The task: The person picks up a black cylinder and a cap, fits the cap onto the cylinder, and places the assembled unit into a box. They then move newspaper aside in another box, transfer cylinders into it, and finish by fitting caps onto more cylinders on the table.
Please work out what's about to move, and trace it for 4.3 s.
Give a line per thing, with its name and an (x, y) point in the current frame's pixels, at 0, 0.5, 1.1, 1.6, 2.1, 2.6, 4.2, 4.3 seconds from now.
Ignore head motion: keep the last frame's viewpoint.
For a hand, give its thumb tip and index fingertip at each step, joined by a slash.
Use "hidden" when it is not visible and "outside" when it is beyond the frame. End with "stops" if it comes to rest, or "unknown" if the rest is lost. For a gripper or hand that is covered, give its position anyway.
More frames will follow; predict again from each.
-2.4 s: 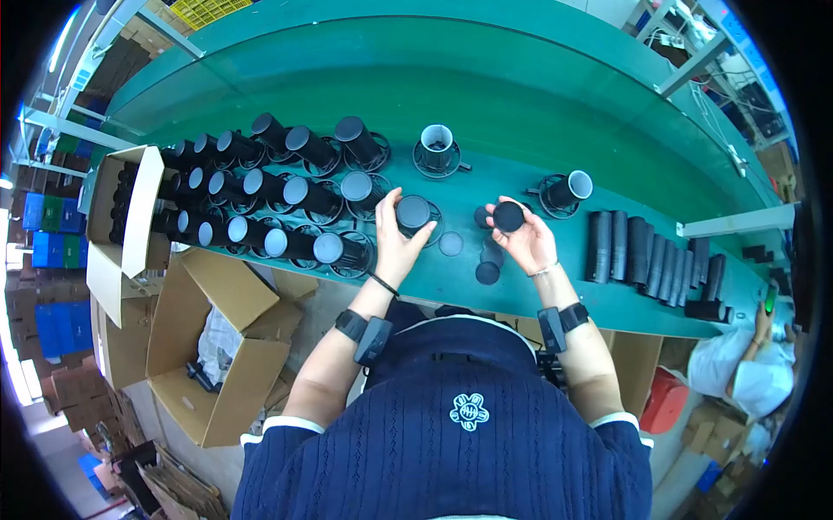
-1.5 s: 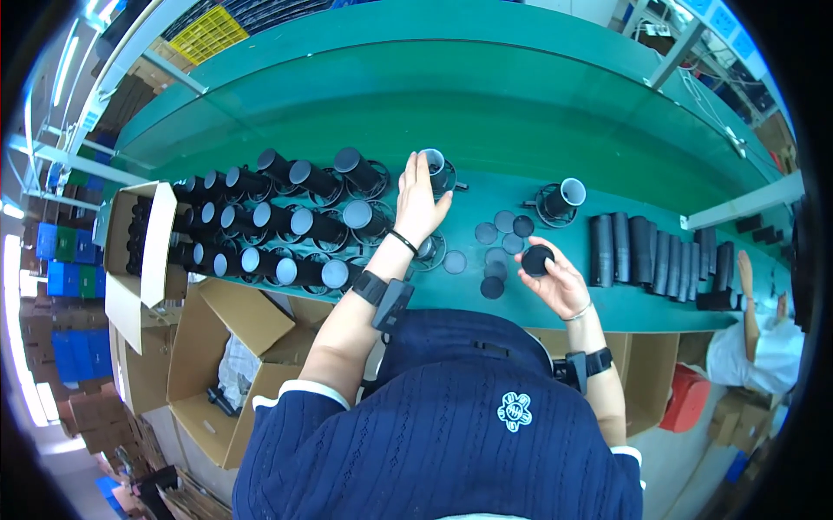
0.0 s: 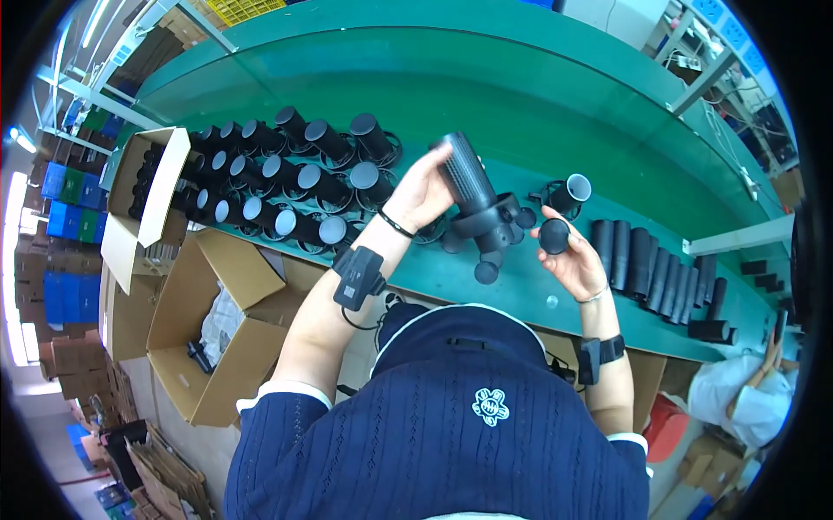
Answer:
black cylinder with ring mount: (471, 186) (478, 257) (449, 273) (460, 267) (467, 274) (467, 277) (459, 282) (459, 282)
round black cap: (554, 235) (546, 257) (513, 288) (513, 291) (478, 284) (499, 300) (461, 283) (463, 283)
left hand: (449, 145)/(466, 142) (492, 258)/(489, 224) (450, 269)/(452, 239) (477, 276)/(462, 235) (481, 294)/(474, 252) (485, 298)/(480, 256) (480, 292)/(474, 259) (480, 293)/(473, 258)
right hand: (575, 233)/(546, 209) (574, 251)/(548, 226) (540, 280)/(515, 259) (539, 285)/(518, 264) (492, 300)/(480, 254) (519, 313)/(492, 274) (483, 286)/(471, 265) (482, 282)/(471, 263)

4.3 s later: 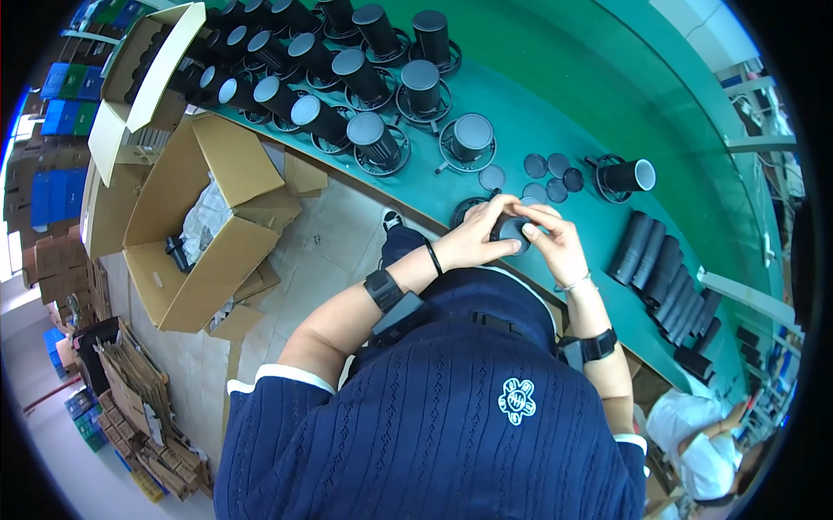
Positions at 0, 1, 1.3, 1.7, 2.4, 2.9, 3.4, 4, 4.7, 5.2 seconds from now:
black cylinder with ring mount: (471, 138) (472, 138) (475, 122) stops
black cylinder with ring mount: (501, 227) (527, 97) (488, 70) stops
black cylinder with ring mount: (627, 175) (627, 175) (627, 175) (627, 175) (629, 174) (588, 205) (497, 201) (490, 221) (497, 230) (493, 218)
round black cap: (515, 234) (541, 96) (494, 58) (491, 50) stops
round black cap: (492, 178) (492, 178) (492, 178) (494, 178) (637, 264) (634, 264) (578, 228) (526, 263) (528, 273) (574, 250)
left hand: (515, 245)/(517, 204) (488, 160)/(460, 107) (486, 138)/(468, 97) (493, 133)/(472, 90) (622, 195)/(621, 143) (592, 213)/(599, 166) (509, 212)/(507, 172) (494, 242)/(484, 220) (498, 255)/(492, 234) (494, 240)/(492, 226)
right hand: (522, 235)/(517, 210) (545, 88)/(532, 79) (500, 53)/(497, 47) (486, 195)/(488, 162) (640, 266)/(624, 236) (635, 268)/(618, 234) (591, 231)/(574, 196) (510, 276)/(501, 226) (516, 285)/(506, 239) (577, 253)/(549, 213)

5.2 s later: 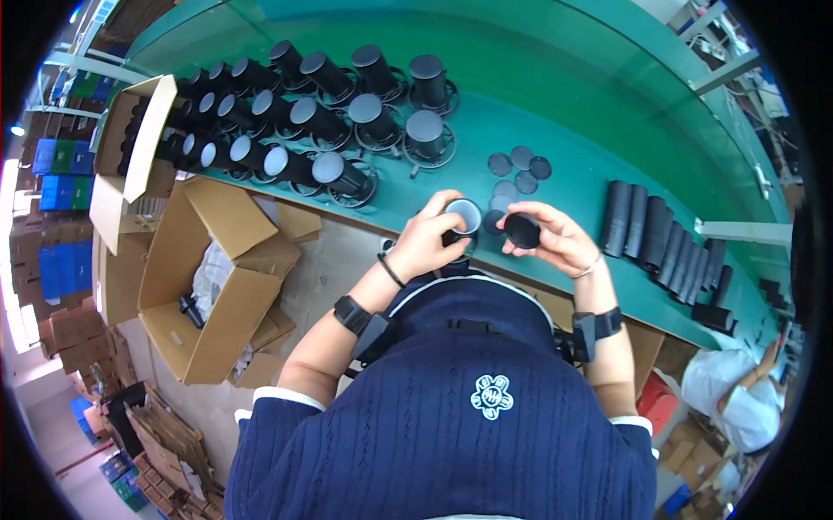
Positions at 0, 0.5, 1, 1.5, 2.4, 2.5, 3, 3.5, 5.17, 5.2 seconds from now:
black cylinder with ring mount: (458, 222) (466, 216) (467, 223) (466, 222) (464, 221) (461, 221) (455, 228) (457, 225) (462, 206) (460, 205)
round black cap: (522, 230) (512, 217) (477, 221) (479, 218) (475, 218) (472, 217) (463, 229) (467, 226) (546, 205) (548, 205)
left hand: (466, 243)/(461, 230) (480, 239)/(471, 192) (489, 251)/(486, 204) (496, 239)/(488, 204) (494, 239)/(485, 206) (494, 239)/(485, 206) (484, 245)/(474, 198) (486, 250)/(475, 196) (483, 230)/(470, 189) (480, 227)/(466, 186)
right hand: (542, 235)/(509, 205) (530, 231)/(513, 195) (498, 241)/(483, 205) (500, 240)/(482, 208) unknown

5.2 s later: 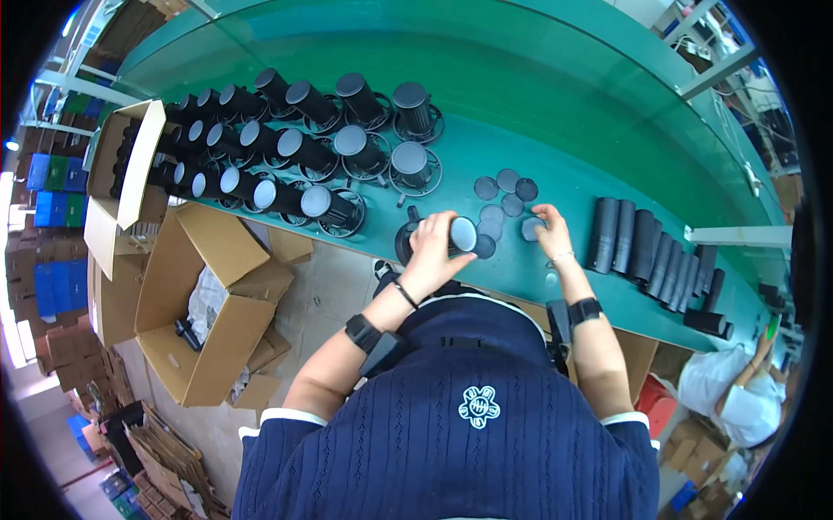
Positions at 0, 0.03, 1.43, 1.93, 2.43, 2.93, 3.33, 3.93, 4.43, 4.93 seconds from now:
black cylinder with ring mount: (448, 237) (445, 236) (448, 252) (455, 245) (450, 249) (450, 251) (447, 251) (422, 253) (385, 227) (383, 228)
round black cap: (485, 187) (485, 187) (473, 231) (469, 243) (469, 247) (468, 250) (461, 254) (418, 252) (377, 230) (375, 229)
left hand: (470, 257)/(456, 217) (466, 255)/(452, 215) (458, 278)/(464, 233) (473, 266)/(465, 220) (484, 269)/(471, 227) (482, 265)/(472, 230) (473, 267)/(459, 220) (442, 259)/(420, 215) (409, 234)/(381, 209) (408, 243)/(352, 209)
right hand: (537, 226)/(533, 210) (539, 224)/(534, 209) (486, 243)/(464, 215) (481, 265)/(471, 223) (487, 266)/(469, 230) (484, 266)/(466, 233) (466, 251)/(456, 234) (450, 241)/(438, 230) (454, 245)/(448, 241) (456, 262)/(452, 255)

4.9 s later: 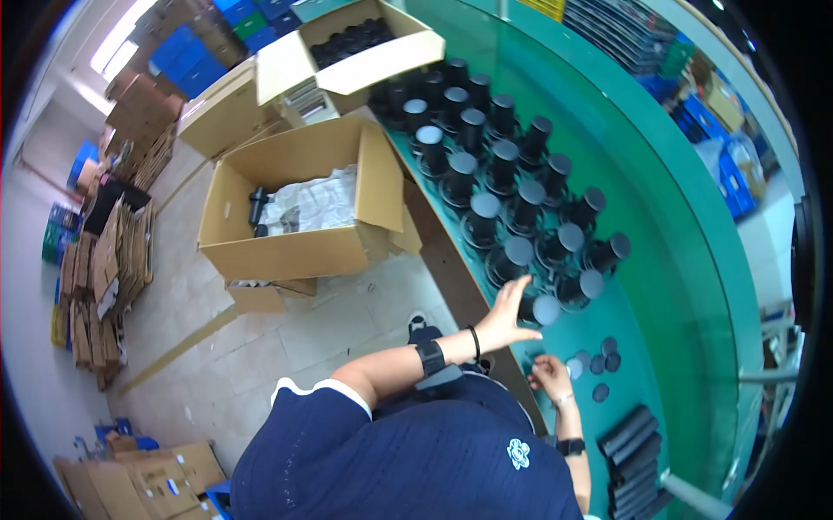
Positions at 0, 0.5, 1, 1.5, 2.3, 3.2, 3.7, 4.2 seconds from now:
black cylinder with ring mount: hidden (365, 180) (365, 180) (371, 175) (307, 35) hidden hidden hidden
black cylinder with ring mount: (260, 231) (260, 231) (260, 231) (266, 227) (267, 238) (256, 116) (369, 58) (346, 61)
left hand: (538, 333)/(528, 277) (361, 279)/(360, 275) (235, 236)/(234, 236) (265, 230)/(263, 233) (270, 234)/(270, 223) (260, 132)/(262, 113) (267, 220)/(256, 216) (264, 207)/(258, 206)
right hand: (534, 369)/(535, 362) (420, 332)/(418, 325) (299, 211)/(300, 212) (376, 179)/(380, 178) (320, 28)/(326, 22) (255, 111)/(253, 98) (387, 51)/(379, 41) (360, 56)/(355, 51)

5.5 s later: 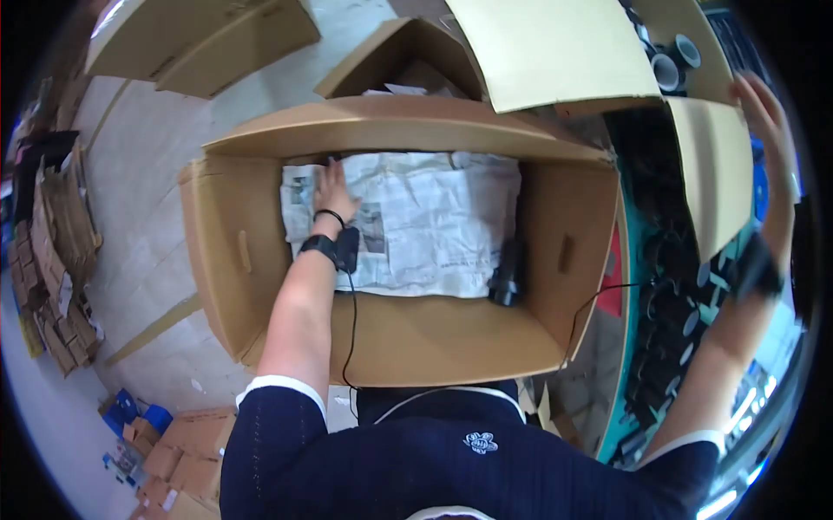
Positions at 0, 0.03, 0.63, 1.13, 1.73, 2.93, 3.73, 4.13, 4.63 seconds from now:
black cylinder with ring mount: (506, 274) (506, 274) (506, 268) (599, 276) (656, 38) hidden hidden hidden hidden
crumpled newspaper sheet: (410, 222) (404, 223) (403, 227) (399, 251) (423, 264) (71, 457) (209, 245) (252, 196) (254, 204)
left hand: (371, 196)/(352, 159) (369, 196)/(348, 158) (375, 214)/(366, 190) (351, 252)/(345, 246) (396, 260)/(377, 236) (132, 381)/(110, 370) (276, 412)/(271, 406) (294, 414)/(292, 408) (283, 403)/(281, 397)
right hand: (726, 102)/(722, 81) (734, 140)/(725, 121) (508, 297)/(506, 284) (634, 326)/(645, 267) (655, 35)/(650, 7) (121, 407)/(88, 367) (258, 237)/(249, 219) (291, 217)/(288, 194) (293, 226)/(284, 206)

